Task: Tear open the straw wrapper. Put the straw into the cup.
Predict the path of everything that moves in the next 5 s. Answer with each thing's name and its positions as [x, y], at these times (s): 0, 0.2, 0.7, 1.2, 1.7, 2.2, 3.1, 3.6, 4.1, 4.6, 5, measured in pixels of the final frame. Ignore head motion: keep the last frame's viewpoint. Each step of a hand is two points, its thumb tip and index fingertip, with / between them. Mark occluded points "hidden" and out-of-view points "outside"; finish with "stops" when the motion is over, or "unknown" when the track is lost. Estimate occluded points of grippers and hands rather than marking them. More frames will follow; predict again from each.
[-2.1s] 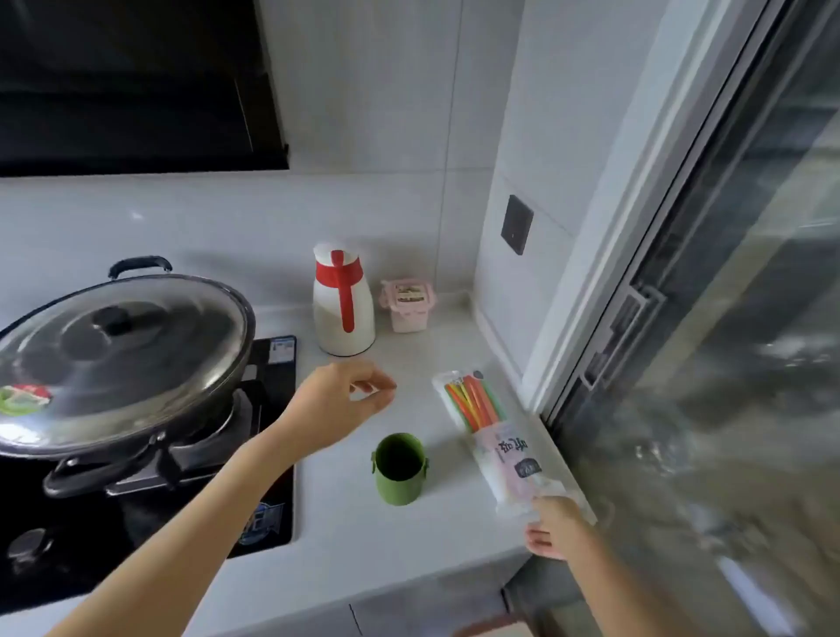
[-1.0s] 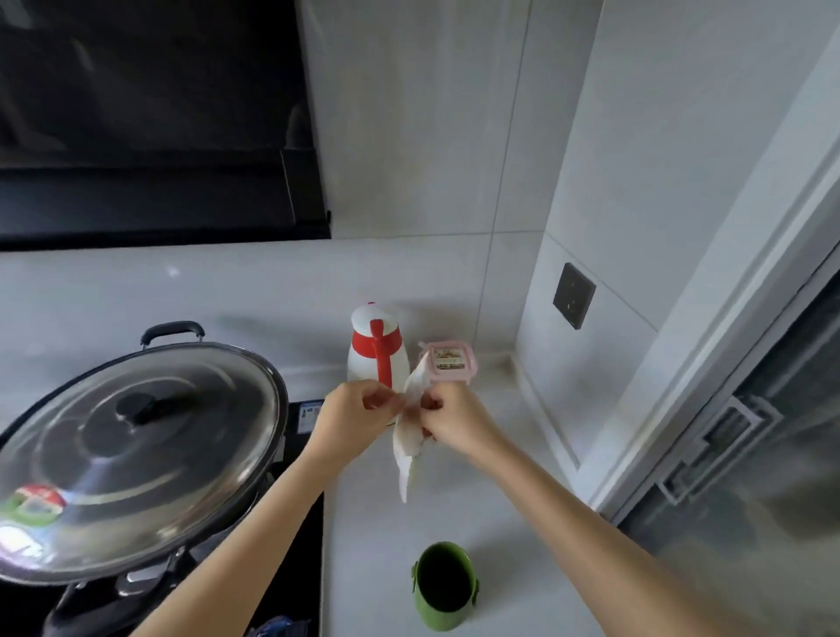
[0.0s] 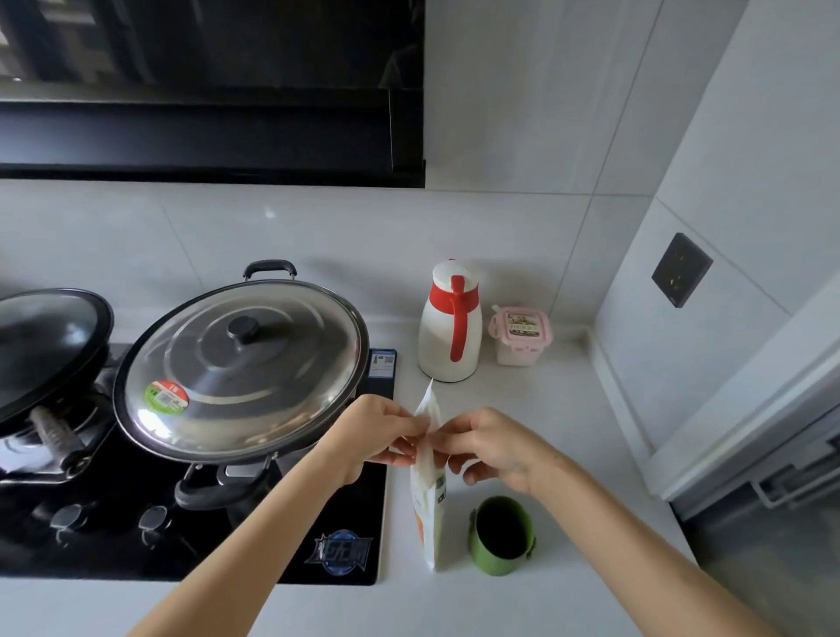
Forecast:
plastic straw bag: [428, 483] [428, 486] [425, 492] [426, 494] [439, 498] [452, 491] [477, 408] [476, 281] [376, 327] [349, 390] [349, 421]
bunch of green, yellow, blue and pink straws: hidden hidden hidden hidden hidden hidden hidden [647, 429] [561, 390] [569, 375] [563, 375]
left hand: [430, 421]/[424, 437] [424, 423]/[424, 439] [428, 438]/[421, 453] [420, 444]/[416, 458] [433, 461]/[402, 480] [470, 544]/[444, 400] [533, 433]/[547, 356] [507, 369]/[602, 351] [431, 378]/[483, 336] [413, 419]/[443, 363] [426, 419]/[447, 357]
right hand: [424, 440]/[425, 452] [426, 439]/[423, 460] [422, 455]/[417, 470] [417, 462]/[421, 483] [460, 457]/[481, 473] [491, 463]/[504, 477] [627, 374]/[603, 379] [574, 379]/[552, 364] [519, 378]/[511, 384] [535, 372]/[502, 366] [550, 359]/[530, 356]

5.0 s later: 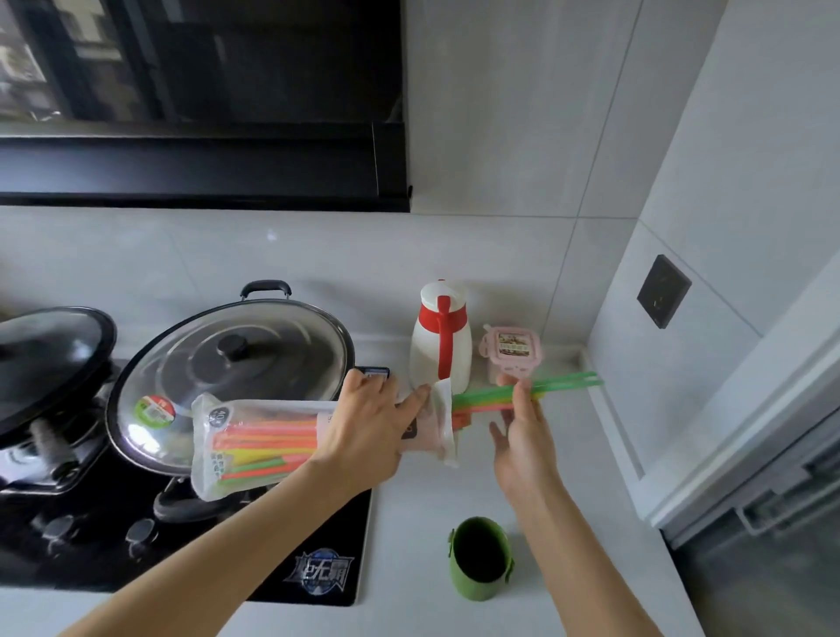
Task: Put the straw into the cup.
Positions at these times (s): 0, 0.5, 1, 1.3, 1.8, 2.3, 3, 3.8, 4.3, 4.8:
plastic straw bag: [322, 437] [324, 447] [270, 477] [245, 499] [260, 518] [284, 498] [303, 485] [302, 507] [262, 519] [258, 512]
bunch of green, yellow, blue and pink straws: [505, 394] [528, 416] [636, 392] [600, 413] [498, 472] [498, 529] [498, 529] [498, 529] [498, 529] hidden
bunch of green and orange straws: hidden hidden hidden hidden hidden hidden [459, 443] [530, 432] [601, 469] [504, 511]
left hand: [398, 437]/[420, 376] [384, 477]/[414, 417] [374, 437]/[394, 394] [349, 453]/[368, 412] [349, 493]/[370, 443] [381, 469]/[407, 415] [388, 483]/[423, 427] [401, 491]/[430, 435] [372, 484]/[399, 439] [362, 481]/[400, 438]
right hand: [520, 379]/[499, 375] [555, 385]/[533, 402] [678, 312]/[663, 367] [611, 313]/[618, 371] [480, 439]/[493, 472] [540, 396]/[552, 379] [470, 435]/[464, 430] [554, 382]/[540, 407] [632, 391]/[627, 459] [490, 453]/[513, 432]

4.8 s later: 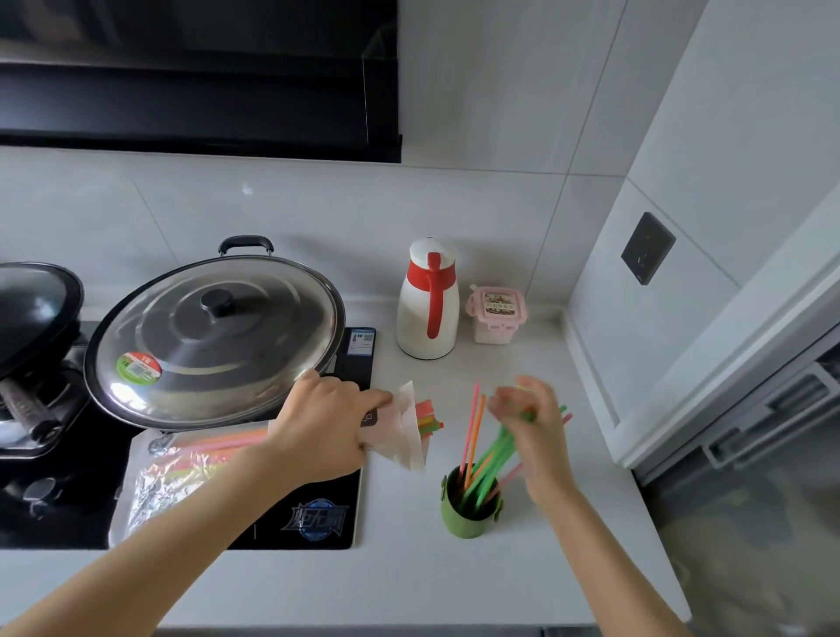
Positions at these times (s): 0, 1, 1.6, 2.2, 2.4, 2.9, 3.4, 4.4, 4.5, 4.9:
plastic straw bag: [262, 460] [291, 445] [255, 470] [247, 467] [254, 461] [308, 397] [322, 428] [282, 470] [274, 475] [262, 478]
bunch of green and orange straws: [499, 453] [516, 466] [516, 466] hidden hidden hidden hidden hidden hidden hidden
bunch of mostly orange straws: hidden [491, 363] [578, 399] [500, 445] [500, 463] [538, 479] [538, 479] [538, 479] [538, 479] hidden
bunch of pink and green straws: hidden hidden hidden hidden hidden [473, 382] [504, 366] [657, 374] [662, 383] [514, 440]
left hand: [365, 428]/[400, 387] [380, 426]/[389, 383] [379, 446]/[400, 403] [364, 436]/[399, 406] [369, 434]/[405, 402] [405, 390]/[437, 350] [405, 410]/[415, 370] [389, 450]/[402, 405] [380, 452]/[397, 406] [365, 444]/[390, 402]
right hand: [486, 400]/[507, 382] [562, 316]/[556, 311] [661, 334]/[647, 382] [483, 411]/[492, 416] [503, 385]/[501, 390] [454, 384]/[447, 375] [518, 341]/[501, 353] [758, 294]/[717, 347] [749, 303]/[713, 364] [506, 381]/[512, 422]

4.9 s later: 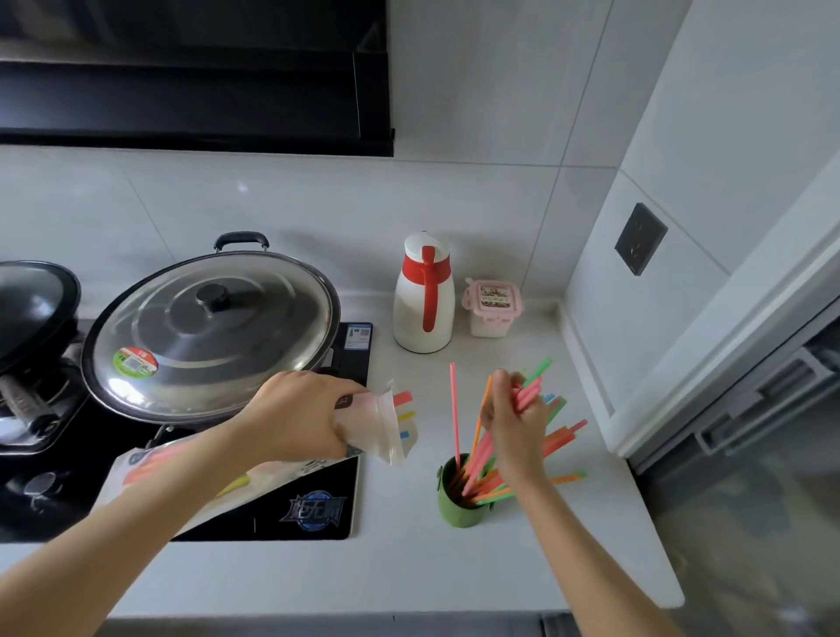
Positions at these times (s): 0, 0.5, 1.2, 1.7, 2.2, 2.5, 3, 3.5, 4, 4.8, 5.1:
plastic straw bag: [256, 466] [263, 435] [311, 262] [316, 250] [319, 385] [309, 450] [298, 508] [283, 530] [262, 545] [306, 486] [307, 475]
bunch of pink and green straws: [505, 427] [486, 439] hidden hidden hidden hidden hidden hidden hidden hidden hidden
bunch of orange, yellow and pink straws: hidden hidden hidden [497, 363] [491, 332] [478, 347] [481, 382] [545, 386] [506, 425] [488, 446] hidden
left hand: [358, 433]/[383, 391] [376, 418]/[403, 382] [425, 309]/[448, 303] [424, 312]/[449, 297] [392, 377]/[401, 355] [407, 421]/[421, 392] [381, 484]/[389, 459] [357, 509]/[370, 479] [337, 521]/[351, 486] [377, 476]/[390, 443] [385, 467]/[397, 440]
right hand: [497, 370]/[503, 410] [491, 371]/[488, 395] [499, 324]/[461, 327] [506, 332]/[468, 321] [520, 333]/[476, 305] [467, 345]/[438, 324] [536, 334]/[513, 344] [647, 304]/[631, 360] [531, 350]/[536, 392] [491, 362]/[485, 354] [428, 418]/[428, 419]

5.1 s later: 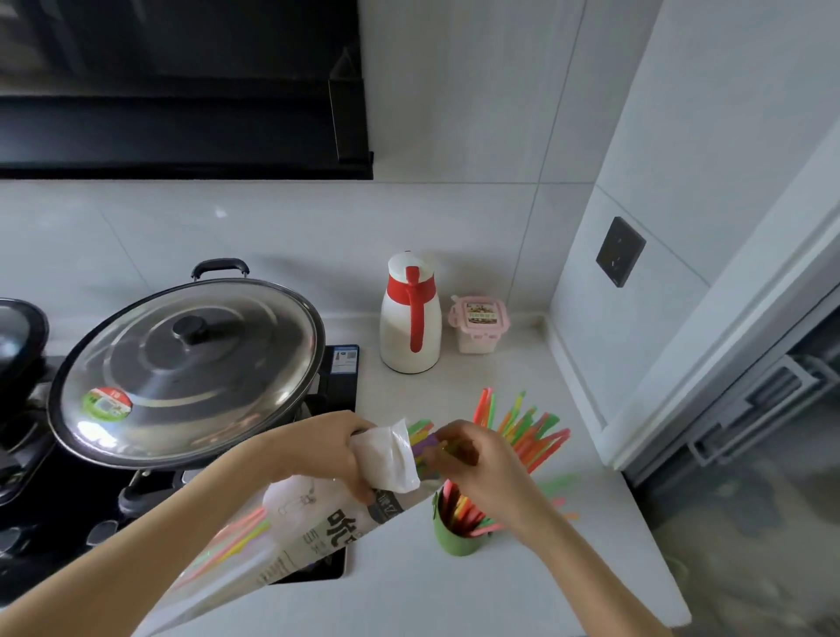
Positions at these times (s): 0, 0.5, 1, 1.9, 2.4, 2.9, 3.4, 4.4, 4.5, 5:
plastic straw bag: [295, 519] [306, 511] [306, 511] [295, 511] [344, 486] [309, 329] [291, 321] [313, 529] [322, 535] [310, 561]
bunch of purple, yellow and green straws: [428, 447] [464, 424] [500, 407] [488, 474] [508, 483] hidden hidden hidden hidden hidden
thick bunch of multicolored straws: hidden hidden hidden hidden hidden hidden [477, 404] [459, 400] [460, 402] [507, 404]
left hand: [378, 503]/[389, 474] [376, 496]/[389, 466] [385, 489]/[394, 459] [363, 491]/[380, 453] [417, 487]/[432, 440] [427, 359]/[454, 346] [402, 346]/[421, 348] [391, 492]/[401, 455] [394, 503]/[402, 466] [377, 534]/[384, 502]
right hand: [420, 448]/[421, 448] [480, 399]/[486, 385] [522, 353]/[496, 376] [497, 391]/[497, 423] [568, 368]/[531, 363] [512, 368]/[466, 363] [480, 372]/[445, 366] [463, 364]/[432, 365] [464, 368]/[435, 373] [568, 313]/[555, 353]

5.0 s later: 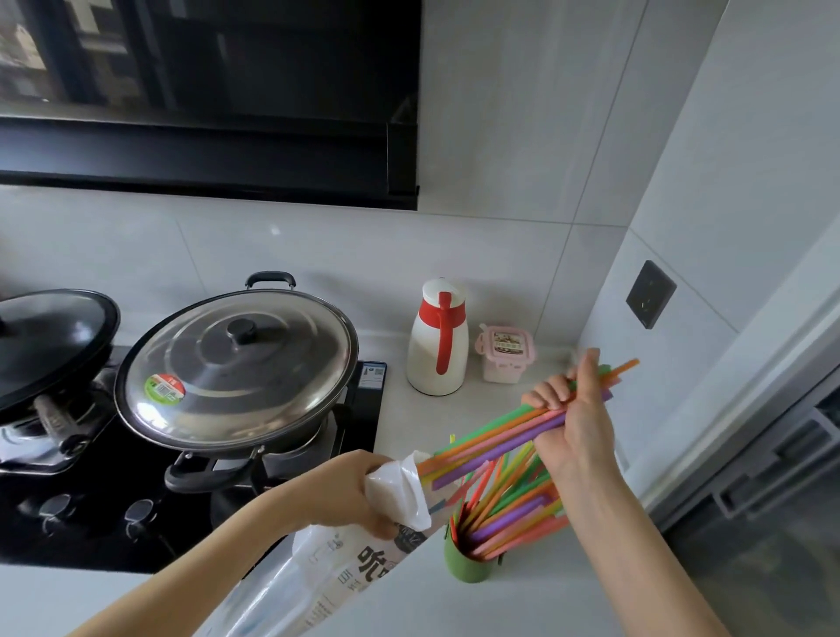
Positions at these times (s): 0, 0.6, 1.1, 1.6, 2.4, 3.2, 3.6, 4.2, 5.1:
plastic straw bag: [328, 552] [295, 552] [297, 540] [317, 523] [358, 422] [398, 217] [342, 239] [299, 337] [330, 361]
thick bunch of multicolored straws: [525, 424] [616, 432] [491, 484] [486, 498] hidden hidden hidden hidden hidden
small bunch of blue, orange and pink straws: hidden [301, 551] [310, 536] [332, 520] [388, 425] [406, 254] [407, 313] [521, 387] [500, 492]
left hand: [392, 535]/[401, 506] [357, 525]/[369, 494] [361, 510]/[372, 475] [382, 500]/[390, 466] [444, 418]/[450, 371] [446, 326]/[494, 306] [417, 301]/[484, 279] [326, 393]/[388, 329] [365, 392]/[401, 336]
right hand: [590, 344]/[575, 381] [680, 347]/[675, 407] [475, 425]/[482, 460] [480, 425]/[471, 433] [540, 346]/[502, 338] [496, 356]/[470, 344] [476, 356]/[454, 359] [605, 397]/[597, 402] [515, 437]/[510, 447]

